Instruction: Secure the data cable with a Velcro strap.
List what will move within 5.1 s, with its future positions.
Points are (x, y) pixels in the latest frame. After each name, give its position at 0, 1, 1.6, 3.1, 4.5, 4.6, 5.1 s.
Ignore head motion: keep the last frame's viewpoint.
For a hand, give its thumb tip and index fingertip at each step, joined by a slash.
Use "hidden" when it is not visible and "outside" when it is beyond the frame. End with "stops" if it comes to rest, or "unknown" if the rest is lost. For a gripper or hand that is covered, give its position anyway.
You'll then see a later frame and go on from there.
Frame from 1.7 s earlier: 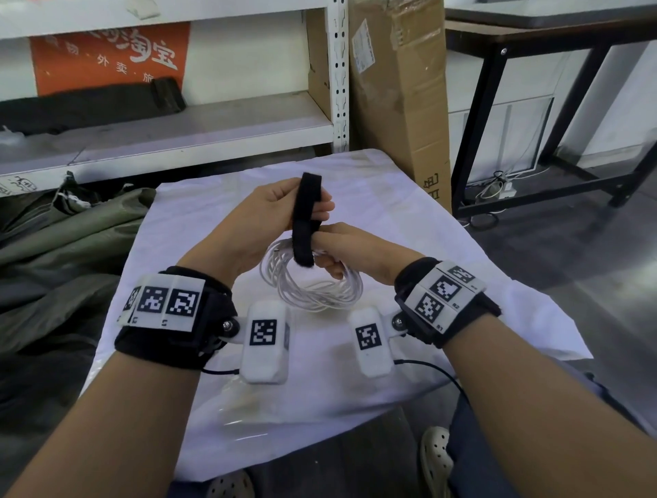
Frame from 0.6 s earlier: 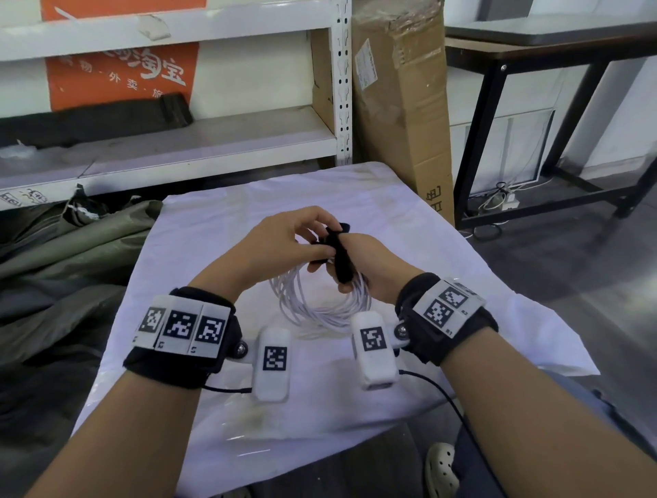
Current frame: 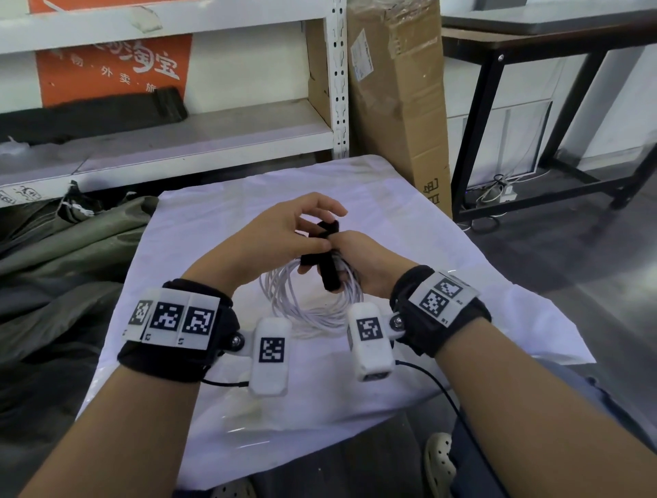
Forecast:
coiled white data cable: (311, 291) (321, 274) (318, 270) (318, 273) (318, 293) (319, 288) (315, 279)
black Velcro strap: (324, 254) (315, 241) (315, 242) (327, 247) (301, 245) (301, 243) (309, 256)
left hand: (328, 242)/(346, 215) (321, 243)/(329, 218) (316, 245)/(314, 226) (330, 231)/(336, 226) (297, 203)/(302, 216) (297, 204)/(303, 216) (309, 226)/(314, 232)
right hand: (320, 246)/(305, 258) (322, 222)/(319, 242) (319, 213)/(326, 230) (329, 224)/(328, 237) (306, 230)/(317, 240) (307, 227)/(319, 236) (305, 220)/(313, 236)

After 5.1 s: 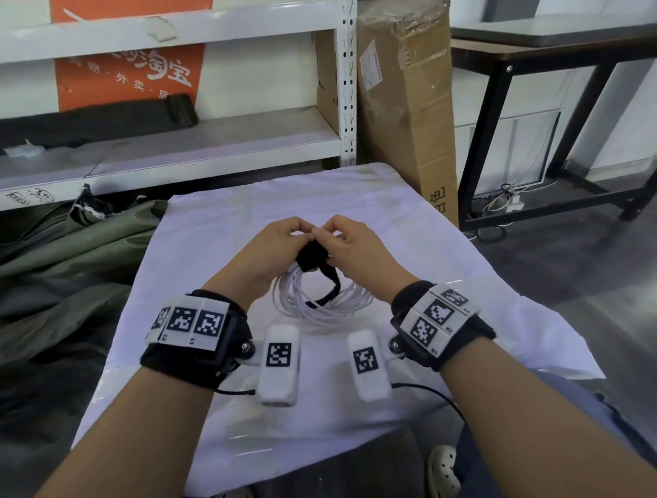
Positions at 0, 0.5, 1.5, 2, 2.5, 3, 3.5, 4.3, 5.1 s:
coiled white data cable: (321, 286) (331, 285) (333, 289) (337, 278) (338, 272) (343, 273) (330, 297) (334, 293) (328, 293)
black Velcro strap: (316, 263) (334, 255) (344, 259) (348, 252) (340, 244) (341, 240) (309, 238) (323, 250) (325, 261)
left hand: (316, 234)/(321, 239) (338, 265)/(339, 237) (337, 252)/(328, 247) (337, 233)/(332, 231) (350, 254)/(350, 266) (348, 259)/(337, 273) (289, 208)/(288, 210) (294, 226)/(302, 220) (327, 261)/(332, 235)
right hand: (313, 227)/(321, 243) (340, 229)/(348, 246) (340, 229)/(351, 248) (349, 221)/(360, 243) (347, 216)/(352, 241) (351, 217)/(357, 237) (322, 237)/(324, 264) (327, 235)/(336, 250) (327, 234)/(329, 255)

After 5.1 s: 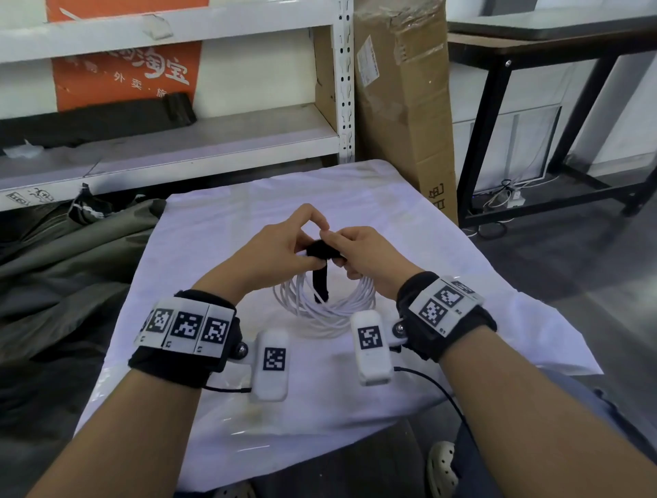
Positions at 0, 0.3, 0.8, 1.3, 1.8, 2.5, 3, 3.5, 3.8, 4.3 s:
coiled white data cable: (324, 291) (322, 291) (329, 289) (334, 272) (329, 284) (329, 276) (326, 271) (327, 265) (312, 233) (302, 246)
black Velcro strap: (321, 259) (323, 263) (327, 255) (337, 236) (317, 234) (320, 244) (323, 239) (326, 227) (296, 202) (290, 223)
left hand: (323, 259)/(327, 232) (327, 258)/(327, 234) (319, 264)/(334, 248) (346, 249)/(343, 244) (303, 207)/(306, 215) (305, 251)/(314, 255) (311, 229)/(325, 245) (323, 215)/(338, 230) (295, 205)/(304, 210) (272, 220)/(284, 225)
right hand: (323, 231)/(325, 252) (322, 232)/(322, 257) (332, 232)/(336, 251) (338, 218)/(343, 244) (325, 227)/(331, 255) (320, 220)/(328, 239) (326, 212)/(334, 234) (329, 206)/(329, 219) (332, 232)/(331, 225) (330, 241)/(331, 246)

